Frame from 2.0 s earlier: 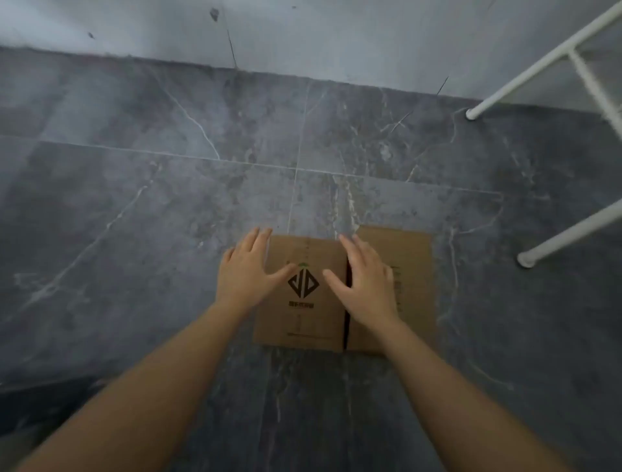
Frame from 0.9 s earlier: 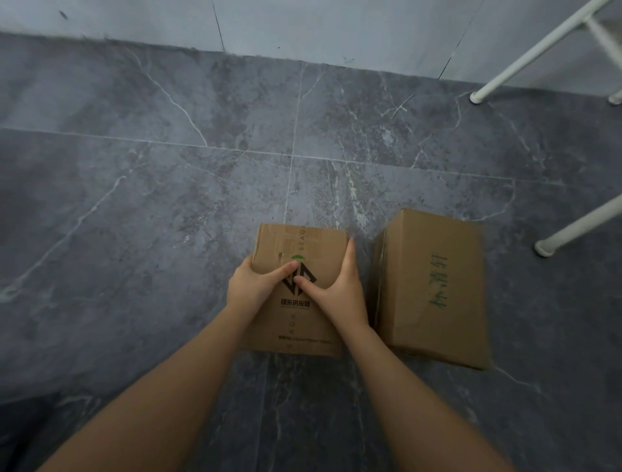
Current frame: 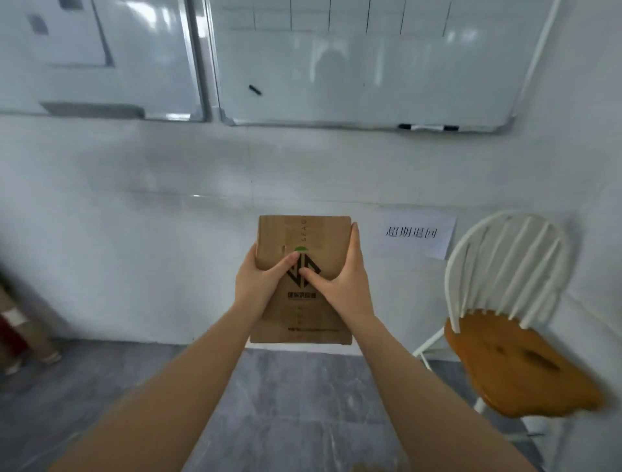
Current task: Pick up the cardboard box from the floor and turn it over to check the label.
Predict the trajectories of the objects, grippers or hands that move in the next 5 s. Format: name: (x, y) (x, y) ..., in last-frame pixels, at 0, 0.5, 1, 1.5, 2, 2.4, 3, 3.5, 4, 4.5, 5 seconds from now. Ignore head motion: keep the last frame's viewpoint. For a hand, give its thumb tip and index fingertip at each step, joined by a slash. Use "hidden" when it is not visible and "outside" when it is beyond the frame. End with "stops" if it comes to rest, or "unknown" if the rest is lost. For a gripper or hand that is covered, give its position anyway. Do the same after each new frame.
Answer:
cardboard box with black logo and 7786 label: (302, 279) hidden hidden hidden hidden hidden hidden outside hidden hidden hidden
left hand: (297, 252)/(279, 242) outside unknown
right hand: (300, 267)/(356, 220) outside unknown

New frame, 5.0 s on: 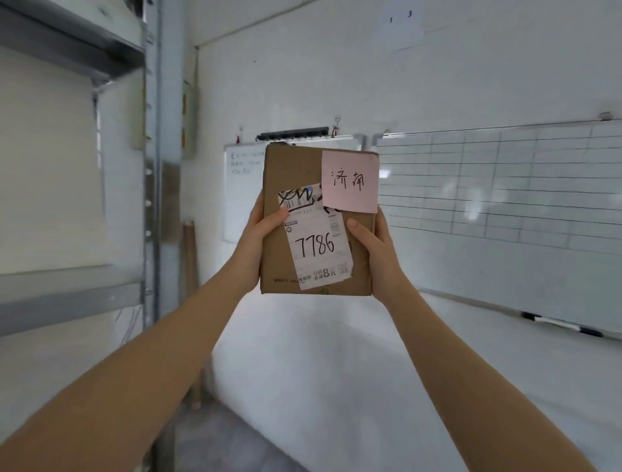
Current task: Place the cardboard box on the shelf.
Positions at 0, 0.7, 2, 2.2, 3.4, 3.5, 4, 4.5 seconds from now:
right hand: (344, 223)/(355, 198) outside unknown

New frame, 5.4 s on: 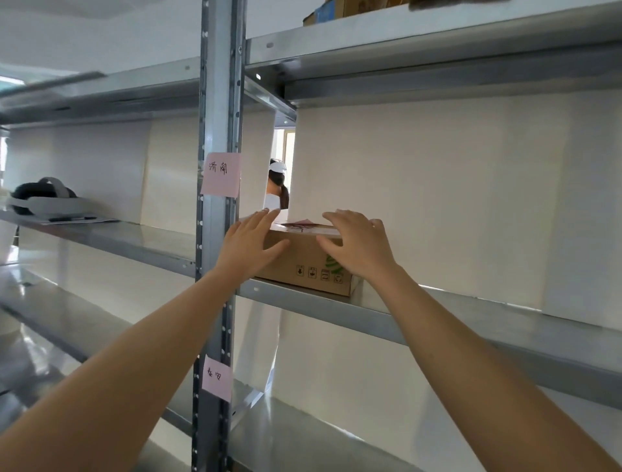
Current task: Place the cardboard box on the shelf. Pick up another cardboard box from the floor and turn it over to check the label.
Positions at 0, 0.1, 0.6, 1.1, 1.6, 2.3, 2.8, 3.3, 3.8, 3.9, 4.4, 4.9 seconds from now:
left hand: (287, 237)/(277, 206) (292, 233)/(281, 202) (408, 246)/(391, 202) outside unknown
right hand: (319, 231)/(323, 211) (324, 234)/(328, 211) (452, 259)/(465, 211) unknown

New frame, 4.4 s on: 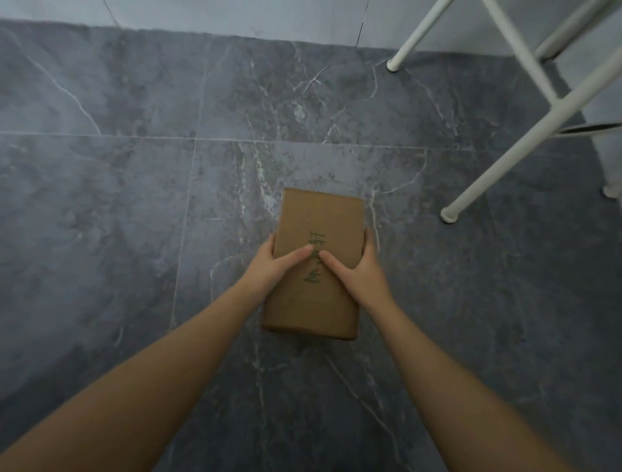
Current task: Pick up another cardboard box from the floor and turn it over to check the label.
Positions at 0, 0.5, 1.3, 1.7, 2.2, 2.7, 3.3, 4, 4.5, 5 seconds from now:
cardboard box with green characters and pink note: (316, 264) (320, 232) hidden hidden hidden hidden hidden hidden hidden hidden
left hand: (311, 248)/(298, 237) (314, 217)/(287, 190) unknown
right hand: (319, 253)/(361, 227) (318, 212)/(362, 187) unknown

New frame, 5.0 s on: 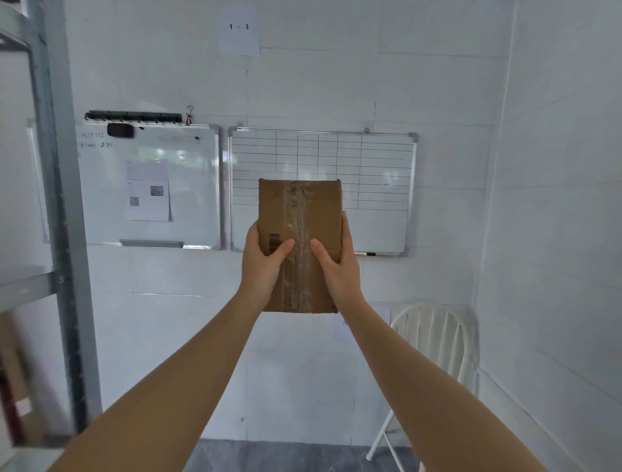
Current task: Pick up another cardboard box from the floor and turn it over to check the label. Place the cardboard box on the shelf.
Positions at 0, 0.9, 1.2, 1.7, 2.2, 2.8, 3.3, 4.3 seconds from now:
cardboard box with green characters and pink note: (300, 245) (310, 228) (324, 229) (321, 226) (297, 225) (173, 271) hidden hidden
left hand: (296, 238)/(266, 216) (309, 221)/(270, 201) (302, 222)/(291, 206) (300, 209)/(298, 202) (273, 204)/(274, 200) (135, 250)/(120, 242) unknown
right hand: (312, 239)/(342, 211) (329, 228)/(353, 219) (333, 227)/(348, 212) (343, 210)/(351, 195) (329, 205)/(330, 193) (218, 237)/(208, 220) unknown

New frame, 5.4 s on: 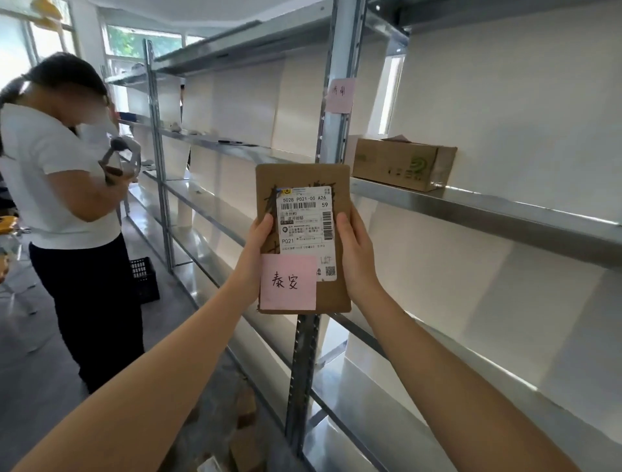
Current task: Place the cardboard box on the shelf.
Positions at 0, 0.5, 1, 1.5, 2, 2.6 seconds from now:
cardboard box with green characters and pink note: (303, 238) (323, 267) (367, 280) (372, 284) (367, 297) (373, 291)
left hand: (273, 217)/(290, 219) (305, 245)/(322, 254) (356, 258)/(364, 271) (368, 259)/(370, 269) (365, 268)/(365, 279) (363, 271)/(370, 269)
right hand: (338, 213)/(342, 198) (348, 252)/(360, 246) (392, 267)/(397, 267) (399, 268)/(395, 275) (392, 277)/(384, 288) (334, 295)/(359, 286)

